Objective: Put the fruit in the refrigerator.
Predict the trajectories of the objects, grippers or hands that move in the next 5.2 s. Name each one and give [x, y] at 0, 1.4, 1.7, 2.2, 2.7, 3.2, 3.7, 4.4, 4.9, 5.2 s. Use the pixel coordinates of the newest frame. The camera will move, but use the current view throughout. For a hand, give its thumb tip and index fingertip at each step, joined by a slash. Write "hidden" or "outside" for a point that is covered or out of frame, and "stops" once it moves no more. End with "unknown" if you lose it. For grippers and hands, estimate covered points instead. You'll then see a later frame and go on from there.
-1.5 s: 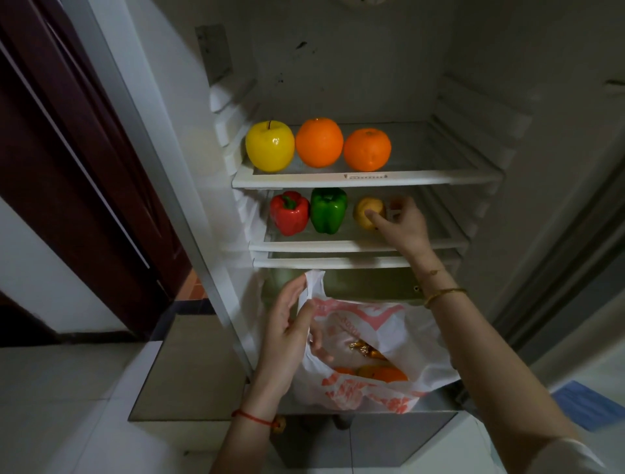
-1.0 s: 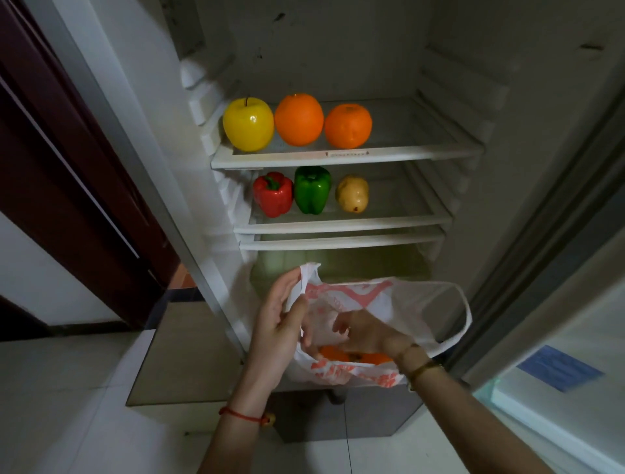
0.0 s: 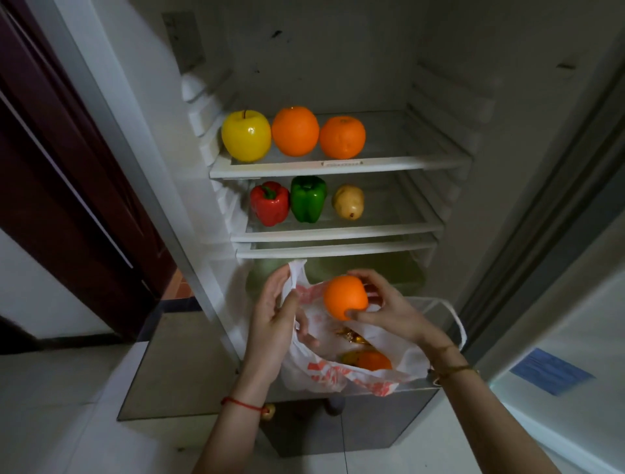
white plastic bag with red print: [356, 344] [360, 339] [359, 341] [365, 345] [374, 341] [358, 344] stops
orange: [346, 297] [401, 128] [400, 127] [388, 126] stops
orange: [373, 363] [375, 358] [374, 360] [374, 367] [372, 371] [370, 290] [437, 174] [434, 132] stops
left hand: [295, 291]/[293, 263] [295, 278]/[292, 252] [296, 282]/[293, 257] [309, 305]/[308, 276] [310, 320]/[311, 287] [304, 302]/[304, 272] [302, 287]/[301, 260] [300, 284]/[296, 259] [300, 295]/[296, 267] [301, 315]/[303, 281]
right hand: [349, 318]/[349, 277] [386, 142]/[422, 116] [388, 141]/[427, 117] [357, 333]/[367, 335] [357, 375]/[361, 342] [372, 303]/[372, 273] [425, 180]/[464, 151] [416, 129]/[456, 121] [412, 190]/[419, 194] [351, 335]/[356, 336]

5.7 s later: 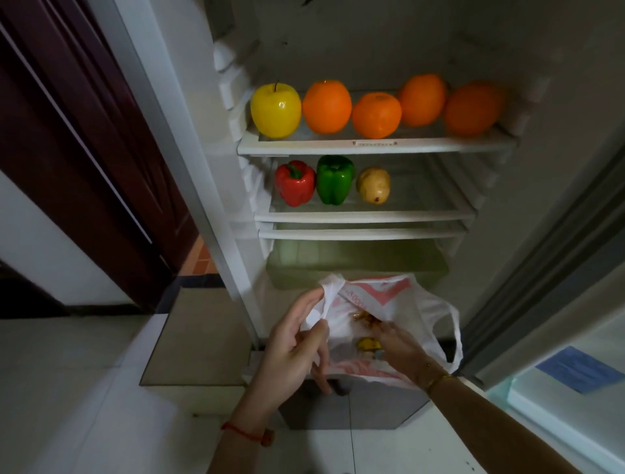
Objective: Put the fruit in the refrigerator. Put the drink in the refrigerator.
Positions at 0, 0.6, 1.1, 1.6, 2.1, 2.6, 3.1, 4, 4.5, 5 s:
white plastic bag with red print: [381, 327] [395, 330] [402, 326] [396, 340] [405, 345] [398, 346] [396, 344] [377, 326] [383, 318] [392, 324]
blue and yellow wrapped candies: [369, 347] [367, 350] [366, 346] [393, 322] [561, 407] [532, 405] [518, 405] [517, 398] stops
gold wrapped candy: [365, 318] [363, 313] [366, 310] [376, 321] [385, 330] [384, 331] [382, 330] [375, 322] [370, 317] [370, 318]
yellow wrapped candy: hidden hidden hidden [385, 348] [401, 358] [399, 359] [396, 356] [375, 344] [374, 335] [376, 338]
left hand: [324, 324]/[325, 287] [339, 313]/[343, 277] [342, 305]/[347, 269] [353, 290]/[356, 261] [368, 284]/[367, 253] [359, 284]/[358, 253] [352, 279]/[354, 248] [328, 287]/[329, 253] [334, 281]/[337, 250] [343, 284]/[348, 252]
right hand: [382, 356]/[376, 329] [390, 386]/[381, 359] [373, 368]/[374, 345] [388, 329]/[390, 320] [559, 402]/[572, 406] [524, 398]/[533, 408] [521, 400]/[536, 410] [384, 323]/[376, 314] [378, 322]/[376, 301] [367, 320]/[370, 310]

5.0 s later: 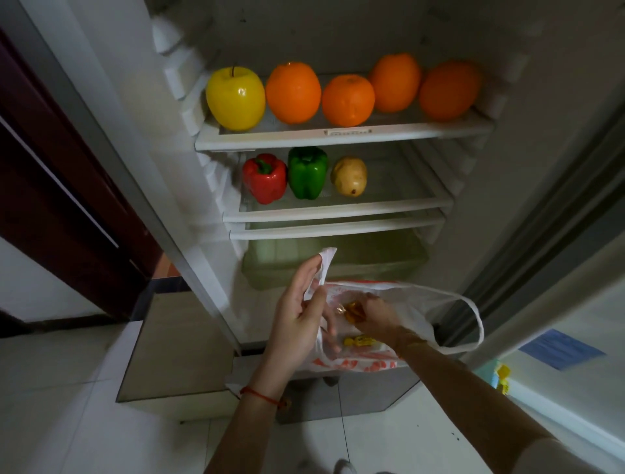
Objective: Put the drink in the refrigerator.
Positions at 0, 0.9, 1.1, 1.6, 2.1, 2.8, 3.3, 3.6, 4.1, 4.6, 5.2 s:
white plastic bag with red print: [376, 325] [389, 344] [389, 341] [385, 342] [377, 340] [373, 331] [376, 328] [376, 329] [376, 327] [381, 333] [383, 349]
gold wrapped candy: [353, 312] [520, 389] [538, 395] [511, 386] stops
yellow wrapped candy: [360, 342] [393, 360] [397, 360] [391, 361] [383, 359] [358, 348] [355, 347] [356, 348] [345, 319] [339, 308] [463, 339]
left hand: [322, 286]/[325, 252] [351, 298]/[351, 263] [349, 300]/[348, 264] [339, 298]/[344, 265] [326, 295]/[328, 262] [317, 305]/[318, 273] [322, 302]/[325, 269] [322, 302]/[327, 270] [320, 298]/[321, 264] [326, 296]/[328, 260] [340, 296]/[343, 260]
right hand: [350, 315]/[353, 304] [515, 388]/[524, 389] [530, 395]/[534, 407] [503, 402]/[526, 411] [475, 343]/[477, 359] [353, 322]/[357, 313] [357, 343]/[363, 340] [358, 344]/[365, 343] [346, 317]/[345, 303] [345, 316]/[343, 296] [449, 340]/[464, 323]

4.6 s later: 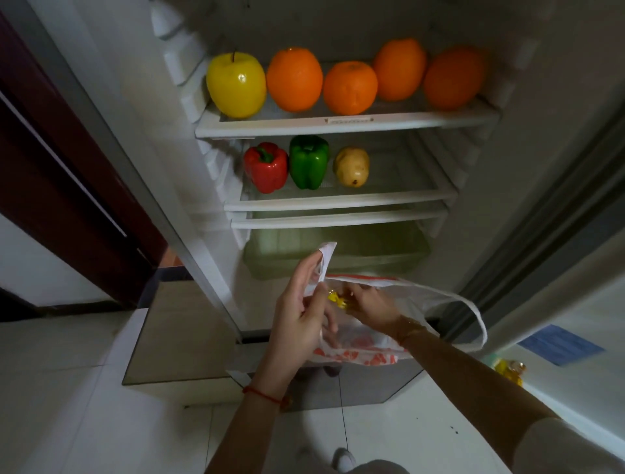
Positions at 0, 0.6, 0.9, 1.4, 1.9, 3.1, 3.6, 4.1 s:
white plastic bag with red print: [376, 323] [378, 339] [378, 341] [375, 340] [361, 330] [377, 344] [397, 401] outside
yellow wrapped candy: [339, 299] [460, 331] [551, 388] [530, 394] [536, 398] stops
clear water bottle with white cap: hidden hidden hidden hidden hidden [329, 310] [444, 371] outside
left hand: [323, 285]/[325, 249] [338, 285]/[341, 250] [336, 285]/[339, 251] [325, 293]/[330, 260] [301, 295]/[303, 263] [306, 298]/[309, 261] [411, 324]/[437, 282] [530, 412]/[576, 379]
right hand: [344, 307]/[342, 288] [446, 332]/[462, 316] [538, 381]/[554, 378] [525, 395]/[542, 409] [474, 313]/[481, 328] [313, 328]/[324, 296] [436, 358]/[463, 347] outside

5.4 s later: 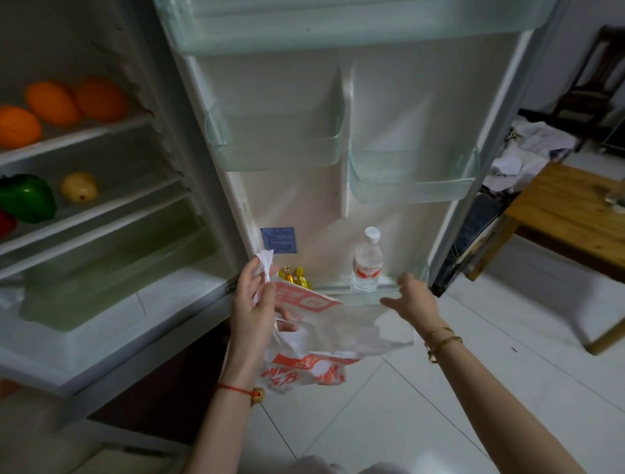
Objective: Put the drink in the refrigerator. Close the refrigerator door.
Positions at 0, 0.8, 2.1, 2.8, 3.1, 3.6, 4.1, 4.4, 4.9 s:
white plastic bag with red print: [320, 334] [266, 344] outside [21, 409] [73, 391] [62, 381] [32, 394] [31, 403] [31, 403]
left hand: [272, 280]/[259, 253] [183, 338]/[172, 316] outside outside outside outside outside outside outside
right hand: [379, 300]/[397, 288] [298, 312]/[303, 314] outside outside outside outside outside outside [143, 442]/[158, 415]

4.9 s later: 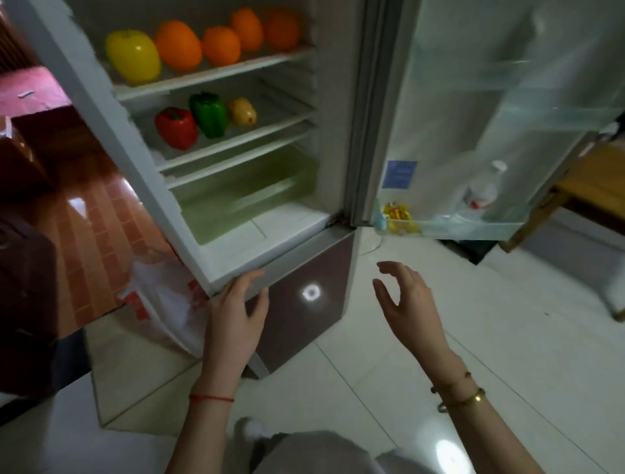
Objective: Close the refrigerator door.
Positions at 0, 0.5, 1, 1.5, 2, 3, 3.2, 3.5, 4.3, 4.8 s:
refrigerator door: [498, 108] [498, 108] [498, 108] [498, 108] [502, 61] [571, 102] [588, 109] [570, 132] [424, 158] [349, 99]
left hand: [264, 292]/[262, 276] [408, 243]/[407, 227] [545, 149]/[547, 133] outside outside outside outside outside [566, 371]/[543, 325] [345, 341]/[296, 298]
right hand: [374, 284]/[378, 270] [542, 257]/[544, 247] [618, 180]/[622, 174] outside outside outside outside outside [568, 336]/[560, 281] [373, 309]/[355, 250]

